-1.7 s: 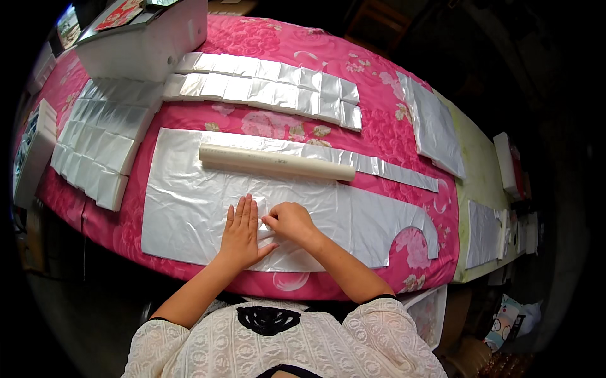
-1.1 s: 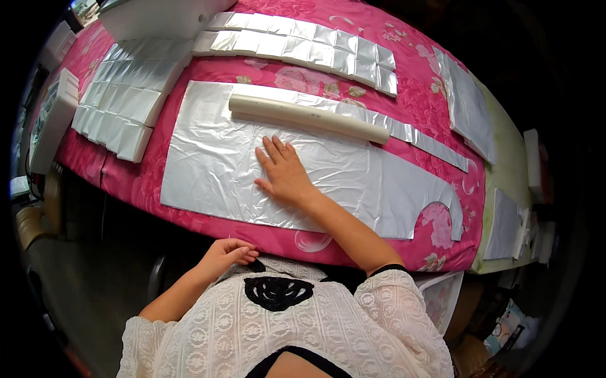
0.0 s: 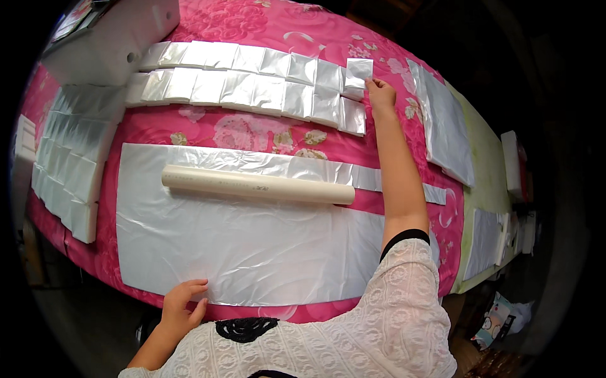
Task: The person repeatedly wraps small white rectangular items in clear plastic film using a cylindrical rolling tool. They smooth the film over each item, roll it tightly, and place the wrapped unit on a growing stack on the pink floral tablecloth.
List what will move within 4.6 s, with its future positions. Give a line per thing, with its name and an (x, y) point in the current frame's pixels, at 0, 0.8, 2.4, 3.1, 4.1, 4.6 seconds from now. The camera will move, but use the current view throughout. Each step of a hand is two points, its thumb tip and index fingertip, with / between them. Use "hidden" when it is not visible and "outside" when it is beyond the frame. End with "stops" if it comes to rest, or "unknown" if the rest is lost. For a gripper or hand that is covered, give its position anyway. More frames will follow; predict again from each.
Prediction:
cream cylindrical rolling tube: (259, 185) (259, 185) (259, 185) (253, 187) (315, 261) (325, 277)
small folded plastic packet: (359, 73) (362, 82) (361, 80) (351, 84) stops
thin translucent plastic sheet with straps: (270, 234) (270, 234) (270, 234) (270, 234) (320, 238) (275, 249)
left hand: (205, 302)/(204, 290) (206, 302)/(205, 289) (205, 300)/(205, 287) (213, 302)/(214, 289) (311, 281)/(321, 249) (264, 262)/(264, 261)
right hand: (363, 78)/(366, 79) (344, 112)/(366, 100) (356, 90)/(359, 82) (308, 205)/(308, 178) (423, 237)/(428, 238) (285, 328)/(293, 317)

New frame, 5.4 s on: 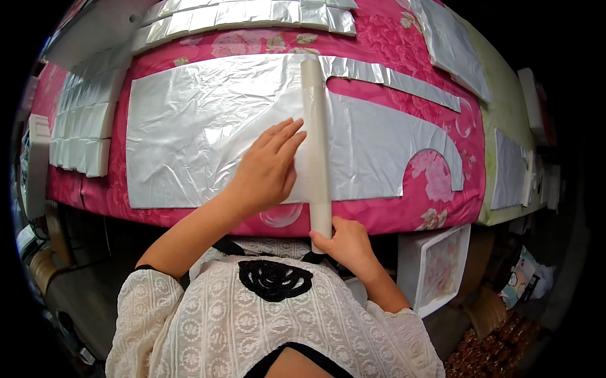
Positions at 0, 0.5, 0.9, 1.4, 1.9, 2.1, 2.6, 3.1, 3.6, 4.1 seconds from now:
cream cylindrical rolling tube: (317, 156) (314, 153) (314, 149) (314, 149) (314, 149) (314, 149) (315, 150) (262, 156) (180, 163) (147, 169)
thin translucent plastic sheet with straps: (260, 132) (254, 134) (260, 130) (256, 131) (241, 128) (231, 128) (228, 132) (227, 135) (178, 142) (154, 141)
left hand: (285, 160)/(301, 133) (297, 152)/(297, 117) (296, 151)/(297, 117) (296, 151)/(297, 118) (307, 151)/(305, 117) (303, 150)/(300, 117) (312, 152)/(305, 115) (137, 146)/(152, 119) (142, 235)/(145, 216) (166, 241)/(165, 217)
right hand: (312, 234)/(328, 230) (313, 180)/(326, 186) (338, 61)/(325, 63) (488, 90)/(480, 78) (257, 58)/(248, 28) (126, 152)/(126, 135) (268, 159)/(261, 130) (216, 226)/(205, 208) (182, 166)/(164, 147) (129, 149)/(147, 110)

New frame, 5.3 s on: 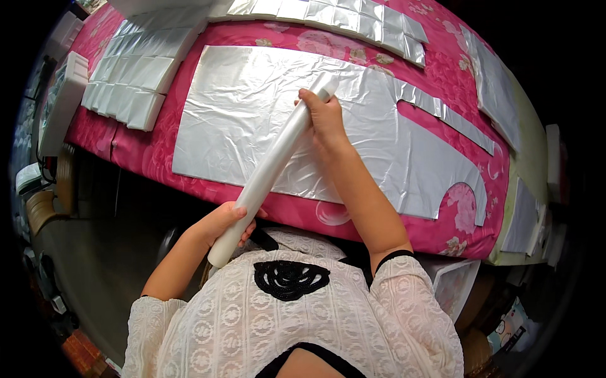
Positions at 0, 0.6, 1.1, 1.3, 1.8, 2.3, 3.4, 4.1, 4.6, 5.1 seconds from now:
cream cylindrical rolling tube: (272, 168) (263, 184) (252, 231) (306, 192) (321, 150) (328, 152) (335, 72) (333, 81) stops
thin translucent plastic sheet with straps: (289, 140) (281, 158) (362, 128) (333, 135) (334, 128) (327, 131) (317, 150) (319, 162) (323, 166) (326, 122)
left hand: (245, 208)/(262, 216) (241, 229)/(253, 228) (210, 263)/(222, 255) (247, 216)/(251, 194) (304, 220)/(320, 177) (315, 230)/(323, 186) (290, 227)/(310, 210) (293, 206)/(313, 175) (301, 171)/(315, 154) (321, 170)/(323, 128)
right hand: (299, 91)/(308, 90) (313, 103)/(316, 109) (414, 84)/(411, 88) (378, 82)/(377, 86) (361, 79)/(361, 83) (340, 169)/(336, 145) (349, 80)/(337, 61) (330, 172)/(318, 155) (332, 167)/(325, 155) (332, 135)/(336, 150)

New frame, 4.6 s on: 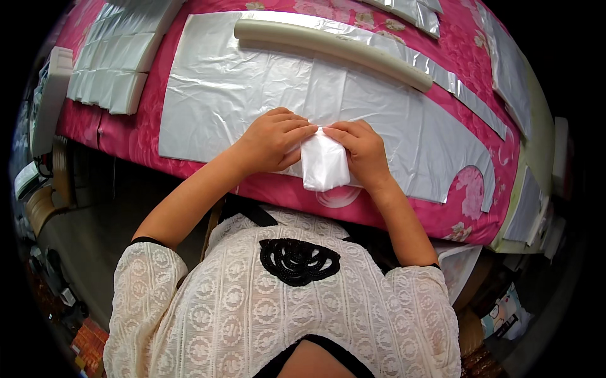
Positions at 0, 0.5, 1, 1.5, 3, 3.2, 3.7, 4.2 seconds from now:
thin translucent plastic sheet with straps: (325, 142) (329, 92) (329, 91) (330, 99) (319, 107) (324, 112) (321, 117) (312, 98)
left hand: (301, 147)/(316, 129) (323, 146)/(325, 99) (320, 152)/(324, 112) (310, 135)/(313, 127) (300, 112)/(290, 72) (329, 135)/(330, 93) (340, 149)/(324, 84) (259, 180)/(272, 177)
right hand: (335, 142)/(327, 129) (335, 107)/(340, 123) (331, 119)/(329, 92) (348, 112)/(332, 97) (337, 112)/(341, 126) (337, 113)/(341, 129) (335, 131)/(347, 133) (286, 108)/(291, 74)

